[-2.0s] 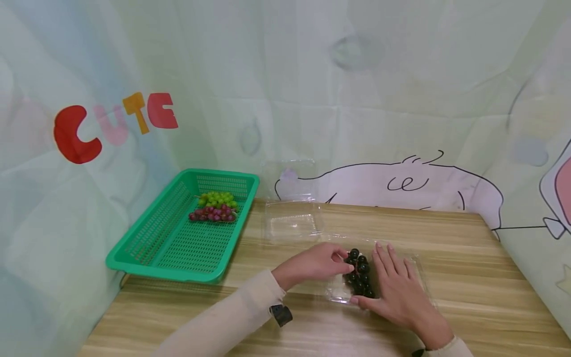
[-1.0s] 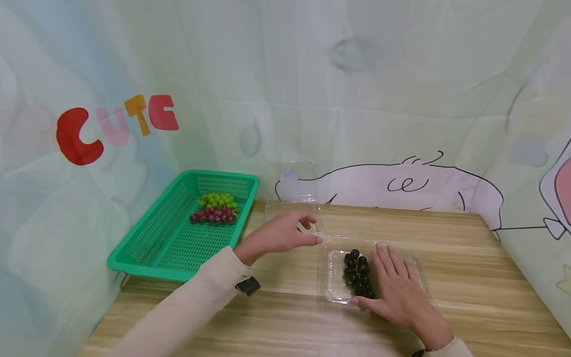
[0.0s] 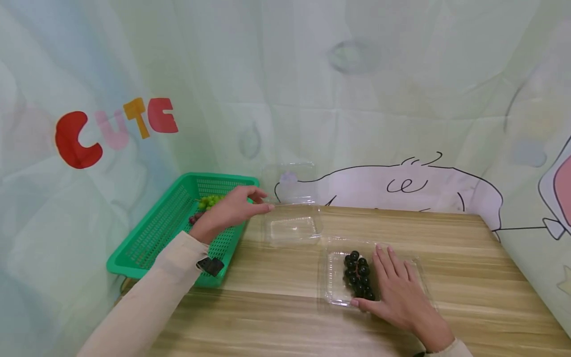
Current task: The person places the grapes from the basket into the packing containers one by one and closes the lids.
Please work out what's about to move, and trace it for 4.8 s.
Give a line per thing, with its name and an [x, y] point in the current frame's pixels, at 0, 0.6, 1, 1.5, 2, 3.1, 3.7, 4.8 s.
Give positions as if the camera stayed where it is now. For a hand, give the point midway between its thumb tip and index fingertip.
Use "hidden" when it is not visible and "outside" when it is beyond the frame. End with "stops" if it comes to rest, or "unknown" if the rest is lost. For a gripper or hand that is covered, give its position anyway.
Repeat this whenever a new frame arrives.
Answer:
bunch of red grapes: [196, 218] [196, 218] [196, 218] [196, 218] [196, 218] [227, 214] stops
left hand: [261, 202] [237, 198] [227, 199] [222, 201] [215, 207] [210, 218] [211, 224] [211, 226]

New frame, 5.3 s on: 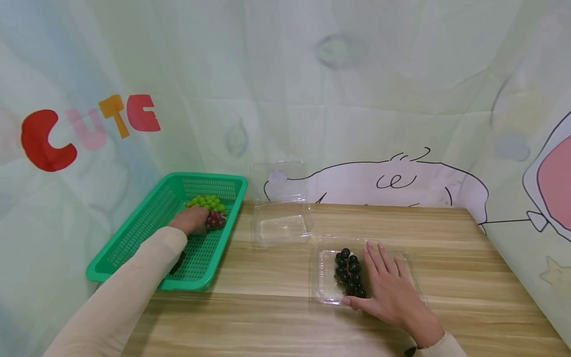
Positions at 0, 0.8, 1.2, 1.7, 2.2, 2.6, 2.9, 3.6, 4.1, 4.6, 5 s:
bunch of red grapes: [211, 221] [212, 218] [214, 218] [214, 217] [214, 218] [214, 219] [213, 220] [207, 225] [202, 226] stops

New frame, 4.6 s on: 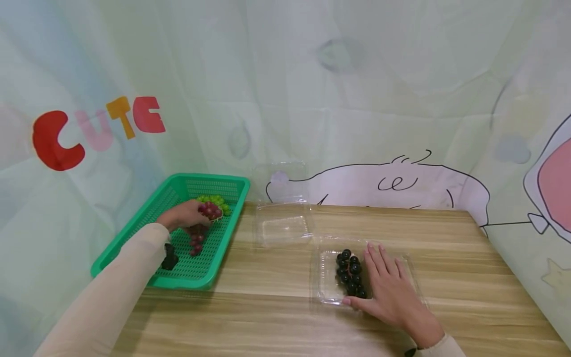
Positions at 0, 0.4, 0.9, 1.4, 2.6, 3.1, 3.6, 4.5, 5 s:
bunch of red grapes: [202, 226] [201, 226] [199, 225] [199, 220] [202, 206] [215, 203] [233, 201] [258, 214] [268, 225]
left hand: [202, 223] [200, 220] [198, 217] [197, 212] [202, 198] [213, 195] [232, 195] [256, 206] [266, 217]

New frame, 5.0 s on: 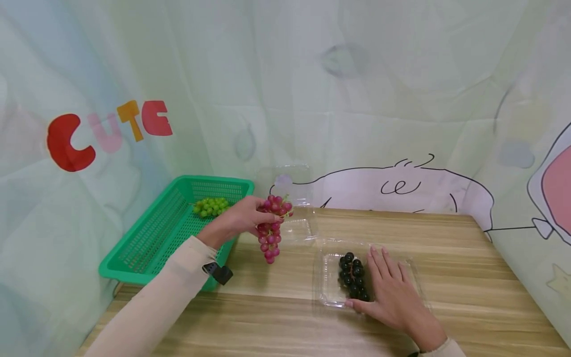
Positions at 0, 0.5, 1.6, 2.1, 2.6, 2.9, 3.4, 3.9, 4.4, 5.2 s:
bunch of red grapes: [271, 226] [285, 237] [316, 254] [325, 256] [329, 253] [330, 254] [333, 259] [334, 266] [337, 272] [337, 279]
left hand: [270, 218] [285, 228] [315, 243] [321, 242] [323, 238] [322, 237] [328, 236] [329, 241] [331, 247] [329, 250]

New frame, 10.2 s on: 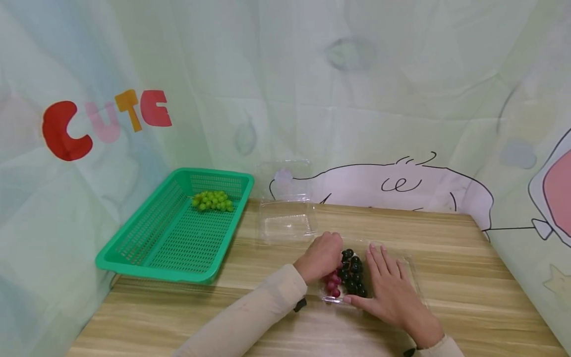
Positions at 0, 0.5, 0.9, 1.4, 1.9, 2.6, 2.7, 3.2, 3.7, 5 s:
left hand: [327, 255] [325, 255] [319, 250] [308, 240] [310, 254] [309, 267] [309, 268] [310, 271] [310, 278] [311, 295]

